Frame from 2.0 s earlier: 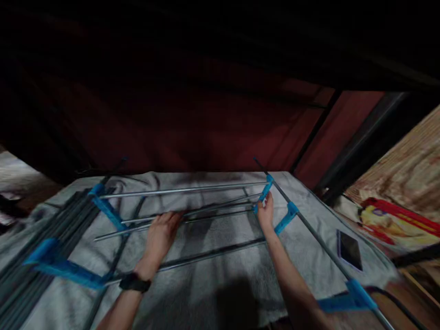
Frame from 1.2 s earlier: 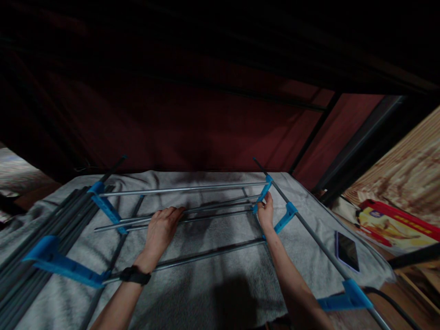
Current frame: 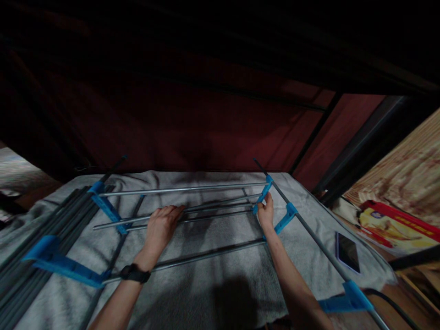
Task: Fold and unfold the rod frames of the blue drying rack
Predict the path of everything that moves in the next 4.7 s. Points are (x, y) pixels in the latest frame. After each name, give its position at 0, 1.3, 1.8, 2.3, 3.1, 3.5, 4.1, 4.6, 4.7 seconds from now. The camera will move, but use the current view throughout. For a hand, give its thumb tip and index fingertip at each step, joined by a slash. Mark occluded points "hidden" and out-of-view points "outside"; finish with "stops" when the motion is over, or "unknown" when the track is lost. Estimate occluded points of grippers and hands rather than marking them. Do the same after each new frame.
thin metal rod: (187, 209) (194, 205) (202, 204) (197, 205) stops
left hand: (180, 214)/(184, 208) (179, 214)/(187, 205) (181, 213)/(189, 205) (164, 230)/(172, 220) (119, 209)/(119, 205) (119, 208)/(119, 209) (113, 208)/(117, 205) (117, 208)/(118, 206) (119, 208)/(118, 206)
right hand: (259, 204)/(266, 192) (210, 210)/(200, 206) (116, 221)/(114, 215) (116, 216)/(118, 215) (105, 216)/(117, 213) (106, 213)/(118, 213) (103, 214)/(116, 215) stops

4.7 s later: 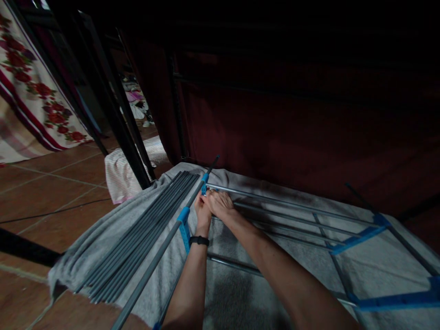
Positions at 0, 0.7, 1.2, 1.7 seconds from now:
right hand: (202, 196)/(207, 197) (210, 201)/(208, 198) stops

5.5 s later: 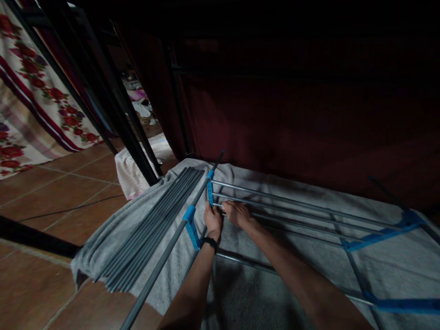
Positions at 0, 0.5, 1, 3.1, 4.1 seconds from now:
left hand: (213, 208)/(215, 204) (213, 206)/(214, 204) (214, 204)/(215, 199) (217, 200)/(213, 199) (227, 215)/(222, 207)
right hand: (223, 208)/(222, 210) (223, 208)/(221, 208) (224, 207)/(221, 208) (365, 250)/(365, 234) (353, 250)/(355, 237)

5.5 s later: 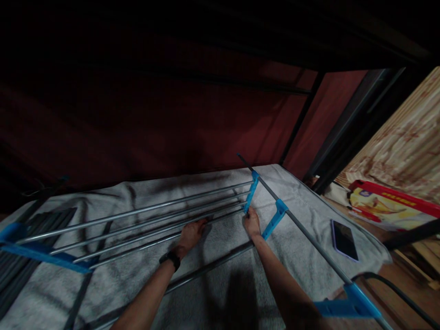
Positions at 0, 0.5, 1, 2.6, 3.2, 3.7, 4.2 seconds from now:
blue and metal drying rack: (189, 229) (188, 231) (186, 236) (185, 238) stops
left hand: (203, 226)/(207, 223) (202, 227)/(207, 224) (204, 229)/(209, 223) (88, 273)/(79, 273) (223, 202)/(229, 193) (228, 195)/(237, 188) (227, 195)/(238, 189)

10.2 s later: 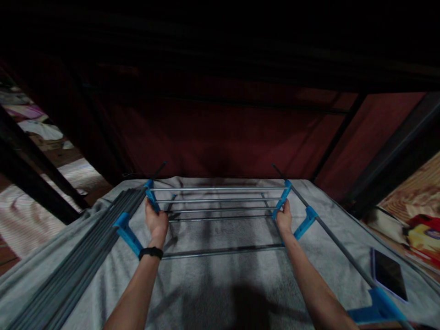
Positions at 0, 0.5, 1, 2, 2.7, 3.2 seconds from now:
left hand: (162, 212)/(148, 198) (164, 215)/(149, 200) (172, 228)/(161, 211) (203, 253)/(201, 255) (204, 245)/(204, 247) (203, 244)/(204, 242)

